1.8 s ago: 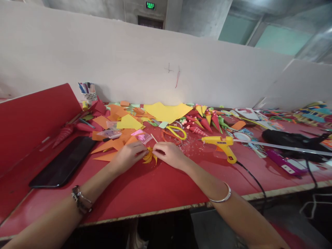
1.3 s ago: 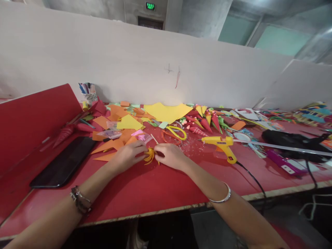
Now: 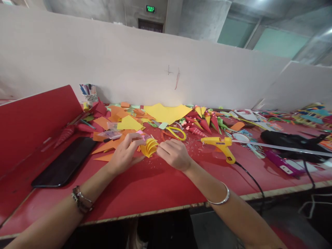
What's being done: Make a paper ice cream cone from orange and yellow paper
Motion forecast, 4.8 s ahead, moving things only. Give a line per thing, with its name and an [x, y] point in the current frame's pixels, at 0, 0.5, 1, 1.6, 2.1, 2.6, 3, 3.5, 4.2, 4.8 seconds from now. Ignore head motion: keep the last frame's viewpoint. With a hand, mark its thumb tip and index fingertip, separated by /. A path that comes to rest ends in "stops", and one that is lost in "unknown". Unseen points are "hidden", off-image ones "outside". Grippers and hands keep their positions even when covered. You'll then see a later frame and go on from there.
orange paper cone: [116, 144] [116, 144] [116, 144] [116, 144] [116, 144] [125, 151] [129, 141] [153, 150] [160, 144] [151, 144]
left hand: [145, 152]/[146, 144] [143, 151]/[145, 148] [145, 150]/[144, 151] [144, 149]/[145, 151] [119, 133]/[120, 131] [123, 151]/[127, 143] [125, 138]/[125, 133] [143, 144]/[147, 143] [160, 151]/[163, 141] [157, 148]/[158, 143]
right hand: [159, 150]/[161, 155] [159, 149]/[160, 152] [157, 149]/[158, 152] [157, 149]/[160, 154] [159, 145]/[162, 149] [160, 145]/[164, 149] [159, 145]/[162, 148] [152, 161]/[150, 148] [153, 153]/[150, 147] [152, 154]/[152, 155]

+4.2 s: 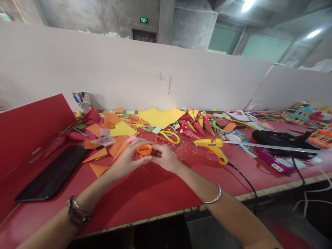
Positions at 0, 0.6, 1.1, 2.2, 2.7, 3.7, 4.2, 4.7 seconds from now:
orange paper cone: [145, 150] [137, 150] [132, 148] [121, 147] [126, 148] [129, 144] [130, 146] [132, 146]
yellow hot glue gun: [213, 147] [213, 147] [213, 147] [213, 147] [212, 146] [160, 133] stops
left hand: [152, 157]/[155, 147] [148, 154]/[150, 148] [144, 149]/[146, 149] [135, 144]/[138, 141] [136, 145]/[138, 140] [134, 147]/[135, 142] [133, 147]/[136, 144] [135, 147]/[138, 144]
right hand: [144, 159]/[142, 153] [144, 160]/[144, 160] [143, 160]/[147, 164] [193, 169]/[200, 177] [216, 155]/[216, 152] [160, 142]/[164, 131] [163, 142]/[164, 133] [168, 139]/[166, 131]

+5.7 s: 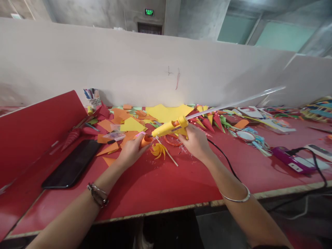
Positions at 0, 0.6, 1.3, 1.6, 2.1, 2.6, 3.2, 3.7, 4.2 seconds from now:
orange paper cone: [146, 141] [142, 139] [145, 140] [145, 139] [145, 137] [145, 137] [142, 136] [144, 139] [140, 137]
left hand: [149, 144]/[146, 141] [146, 142]/[143, 139] [143, 141]/[144, 141] [143, 140]/[143, 141] [139, 138]/[140, 138] [141, 139]/[141, 138] [141, 138]/[140, 139] [143, 141]/[142, 141] [143, 138]/[138, 140]
right hand: [181, 133]/[177, 128] [174, 135]/[176, 127] [179, 134]/[179, 128] [181, 134]/[178, 129] [181, 135]/[177, 126] [180, 134]/[178, 129] [181, 135]/[179, 129] [183, 132]/[181, 125] [177, 133]/[179, 123]

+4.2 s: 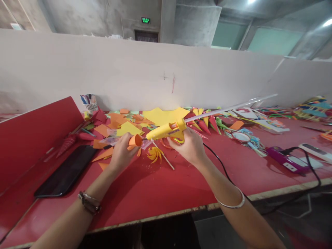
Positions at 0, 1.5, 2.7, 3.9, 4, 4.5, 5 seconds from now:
yellow hot glue gun: [170, 130] [214, 141] [214, 143] [206, 144] stops
right hand: [171, 136]/[174, 126] [222, 158]/[228, 156] [220, 151]/[221, 151] [211, 152]/[211, 149] [211, 152]/[212, 149] [172, 168]/[163, 148] [156, 155]/[151, 152]

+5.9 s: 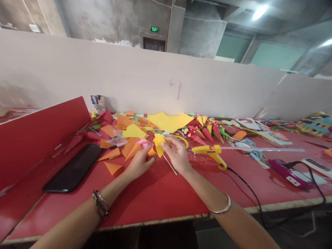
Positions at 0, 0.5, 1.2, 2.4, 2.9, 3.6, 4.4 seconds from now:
yellow paper swirl: [159, 143] [159, 144] [160, 143] [155, 149] [152, 147] [152, 149] [150, 150]
orange paper cone: [151, 150] [151, 149] [150, 148] [148, 151] [146, 150] stops
left hand: [154, 157]/[156, 156] [153, 155]/[155, 150] [151, 153]/[153, 146] [150, 154]/[153, 150] [149, 153]/[150, 151] [147, 153]/[148, 149] [145, 154]/[148, 151]
right hand: [163, 143]/[163, 141] [162, 146]/[157, 144] [161, 151]/[153, 146] [158, 156]/[153, 154] [157, 157]/[151, 155] [157, 156]/[152, 151] [157, 159]/[150, 157]

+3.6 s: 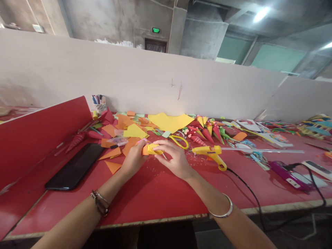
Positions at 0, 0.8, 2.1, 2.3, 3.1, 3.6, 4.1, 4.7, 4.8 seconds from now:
left hand: [148, 152]/[149, 148] [146, 153]/[148, 150] [148, 155]/[150, 151] [150, 155]/[150, 154] [150, 155]/[150, 155] [154, 156]/[157, 147] [154, 154]/[154, 153] stops

